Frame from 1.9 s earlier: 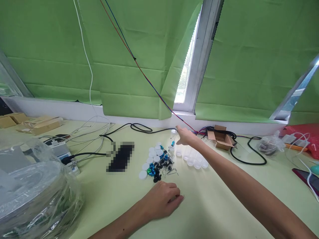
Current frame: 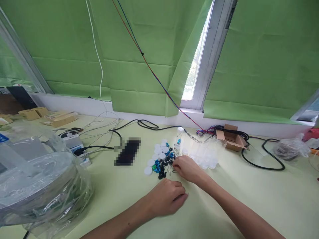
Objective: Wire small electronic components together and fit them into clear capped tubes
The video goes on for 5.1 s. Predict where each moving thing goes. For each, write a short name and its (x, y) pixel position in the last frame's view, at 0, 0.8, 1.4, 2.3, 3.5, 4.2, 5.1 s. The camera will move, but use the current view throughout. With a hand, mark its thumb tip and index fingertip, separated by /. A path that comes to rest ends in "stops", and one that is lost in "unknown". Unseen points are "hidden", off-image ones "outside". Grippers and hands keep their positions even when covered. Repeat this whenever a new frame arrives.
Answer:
thin bent metal wire: hidden hidden (173, 167) (173, 166) (169, 161) (172, 176) (173, 176)
left hand: (184, 196)/(178, 203) (185, 196)/(179, 204) (184, 194)/(177, 202) (171, 167)/(174, 170) (164, 159)/(167, 162) (160, 159)/(160, 165) (160, 161)/(163, 167)
right hand: (179, 167)/(180, 174) (177, 166)/(175, 170) (177, 165)/(175, 169) (175, 165)/(177, 167) (171, 159)/(175, 169) (174, 178)/(178, 190) (174, 179)/(177, 189)

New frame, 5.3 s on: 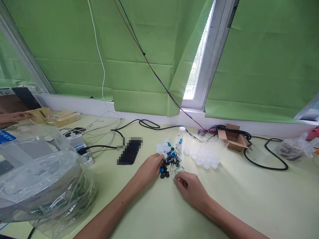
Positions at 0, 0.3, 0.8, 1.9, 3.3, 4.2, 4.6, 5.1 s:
thin bent metal wire: (174, 176) (174, 176) (175, 176) (172, 170) hidden (180, 158) stops
left hand: (162, 160)/(165, 166) (161, 158)/(163, 164) (160, 164)/(160, 166) (169, 158)/(173, 161) (171, 158)/(171, 157) (170, 159)/(171, 158) (171, 162)/(172, 160) (170, 162)/(172, 160)
right hand: (177, 180)/(177, 185) (177, 180)/(176, 184) (178, 180)/(176, 184) (175, 175)/(171, 173) (177, 171)/(175, 173) (184, 159)/(183, 165) stops

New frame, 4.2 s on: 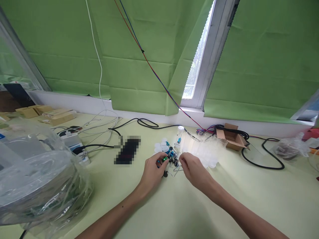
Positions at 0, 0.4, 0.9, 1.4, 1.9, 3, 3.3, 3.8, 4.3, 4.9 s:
right hand: (183, 159)/(181, 165) (182, 156)/(183, 162) (181, 157)/(182, 163) (181, 159)/(182, 165) (181, 157)/(182, 164) (181, 156)/(179, 158) (183, 161)/(177, 160) (183, 161)/(178, 158) (182, 161)/(177, 161) (181, 161)/(178, 163)

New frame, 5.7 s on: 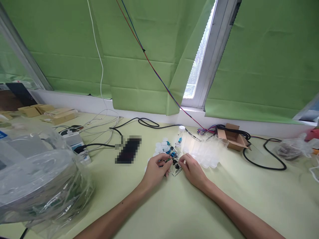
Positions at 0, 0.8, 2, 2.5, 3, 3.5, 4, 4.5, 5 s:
thin bent metal wire: (175, 159) (174, 157) (170, 152) (164, 146) (163, 145) (163, 145) (164, 146) stops
left hand: (173, 160)/(172, 160) (173, 160)/(172, 160) (172, 158)/(170, 158) (168, 154)/(166, 154) stops
right hand: (181, 162)/(180, 164) (184, 156)/(180, 157) (182, 158)/(175, 155) (186, 161)/(172, 156) (185, 161)/(172, 159) (182, 161)/(169, 155) (180, 159)/(168, 153) (173, 153)/(168, 154) (172, 150)/(171, 154)

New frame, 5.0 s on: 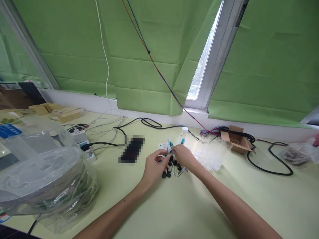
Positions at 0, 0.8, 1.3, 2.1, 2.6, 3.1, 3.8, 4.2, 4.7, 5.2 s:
shiny green component: hidden hidden hidden hidden hidden hidden (175, 167) (176, 171) (176, 172) (176, 175)
thin bent metal wire: (168, 147) (169, 149) (169, 149) (169, 149) (169, 149) (171, 151) (177, 161) (177, 163) stops
left hand: (171, 155)/(170, 155) (171, 156)/(170, 156) (172, 156)/(171, 156) (172, 157)/(171, 156) (172, 157)/(171, 157) (173, 157)/(171, 157) (179, 160)/(177, 166) (179, 162)/(178, 169) (179, 162)/(178, 171) (178, 163)/(177, 172)
right hand: (174, 151)/(174, 155) (174, 152)/(174, 155) (173, 153)/(173, 155) (172, 156)/(173, 152) (173, 156)/(172, 153) (174, 151)/(175, 153) (181, 163)/(180, 170) (180, 164)/(181, 172) (179, 165)/(181, 174) (178, 166)/(181, 175)

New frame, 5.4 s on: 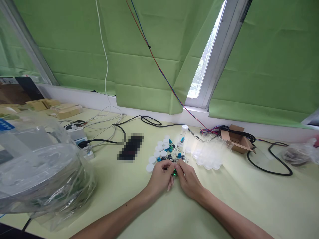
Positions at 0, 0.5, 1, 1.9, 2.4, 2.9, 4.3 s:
shiny green component: (175, 173) (175, 173) (176, 173) (175, 169) (174, 167) (170, 164) (170, 163)
thin bent metal wire: (175, 164) (176, 164) (176, 164) (176, 161) (175, 160) (171, 157) (170, 156)
left hand: (178, 162)/(176, 171) (178, 162)/(176, 171) (179, 162)/(177, 171) (177, 159)/(176, 167) (177, 158)/(175, 165) (173, 155)/(172, 161) (172, 154)/(171, 160)
right hand: (177, 165)/(180, 173) (178, 165)/(180, 173) (178, 164)/(181, 173) (181, 161)/(184, 171) (183, 160)/(185, 170) (184, 160)/(182, 163) (176, 174)/(177, 178)

